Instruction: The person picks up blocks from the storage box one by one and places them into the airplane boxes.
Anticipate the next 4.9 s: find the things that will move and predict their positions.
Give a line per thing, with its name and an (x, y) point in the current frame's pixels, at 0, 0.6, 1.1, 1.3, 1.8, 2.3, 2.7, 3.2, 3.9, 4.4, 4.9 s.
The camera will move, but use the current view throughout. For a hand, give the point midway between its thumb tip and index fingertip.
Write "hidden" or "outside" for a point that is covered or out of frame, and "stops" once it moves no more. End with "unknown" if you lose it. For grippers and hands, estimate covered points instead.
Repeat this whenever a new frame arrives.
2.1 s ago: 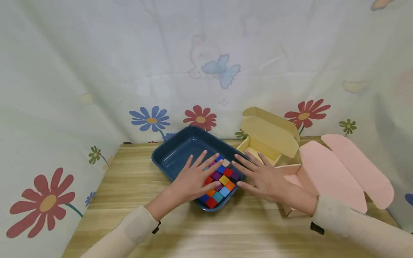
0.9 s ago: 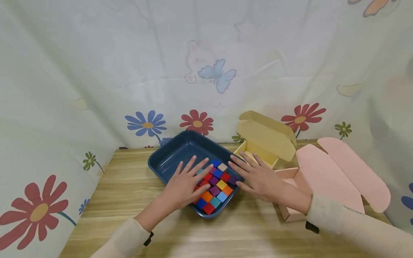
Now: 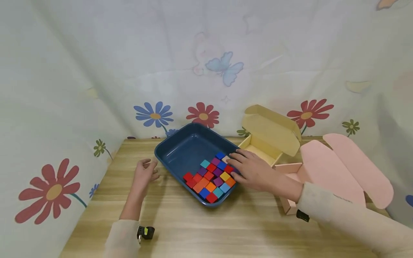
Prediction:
red cube block: (188, 177) (188, 177) (188, 177) (188, 177) (187, 173) (185, 169) (184, 166) (202, 162) (249, 160) (270, 163) (293, 181)
left hand: (151, 158) (163, 160) stops
right hand: (224, 165) (215, 163) (196, 176) (189, 174) (179, 175) (182, 176) (183, 171) (200, 166) (244, 161) (263, 165) (286, 184)

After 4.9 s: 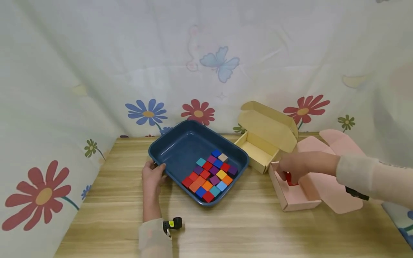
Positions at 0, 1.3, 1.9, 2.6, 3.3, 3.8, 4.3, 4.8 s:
red cube block: (290, 178) (286, 198) stops
right hand: (283, 181) (279, 194) (260, 166) (206, 166) (184, 176) (181, 180) stops

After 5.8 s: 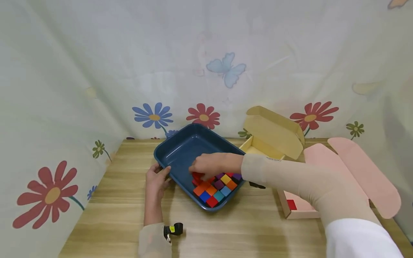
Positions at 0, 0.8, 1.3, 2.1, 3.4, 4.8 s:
red cube block: (197, 177) (218, 173) (235, 172) (274, 177) (293, 191) (289, 197)
right hand: (192, 178) (214, 173) (232, 173) (266, 178) (283, 188) unknown

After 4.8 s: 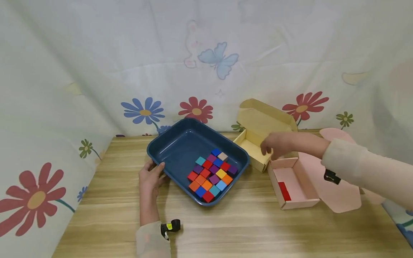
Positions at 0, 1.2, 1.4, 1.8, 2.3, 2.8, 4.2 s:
red cube block: (208, 197) (208, 197) (208, 197) (207, 197) (206, 192) (209, 180) (271, 166)

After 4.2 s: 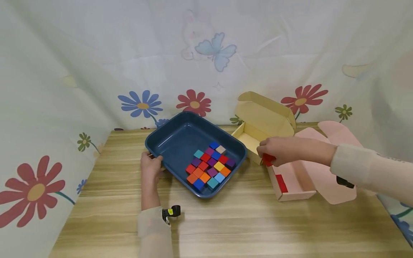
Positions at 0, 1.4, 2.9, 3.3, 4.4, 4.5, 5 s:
red cube block: (268, 159) (292, 185) (290, 188) stops
right hand: (261, 161) (284, 184) (260, 166) (234, 159) (187, 166) (185, 167) (184, 171)

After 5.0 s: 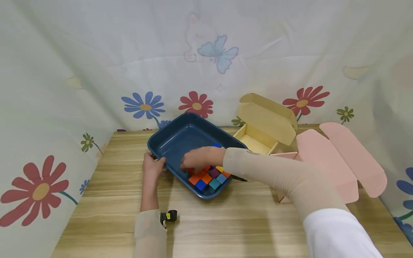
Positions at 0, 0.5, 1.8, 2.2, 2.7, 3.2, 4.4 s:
red cube block: (191, 171) hidden (212, 151) (228, 153) (250, 146) (265, 152) (288, 175)
right hand: (186, 172) (186, 171) (207, 153) (222, 154) (243, 148) (258, 155) (282, 178)

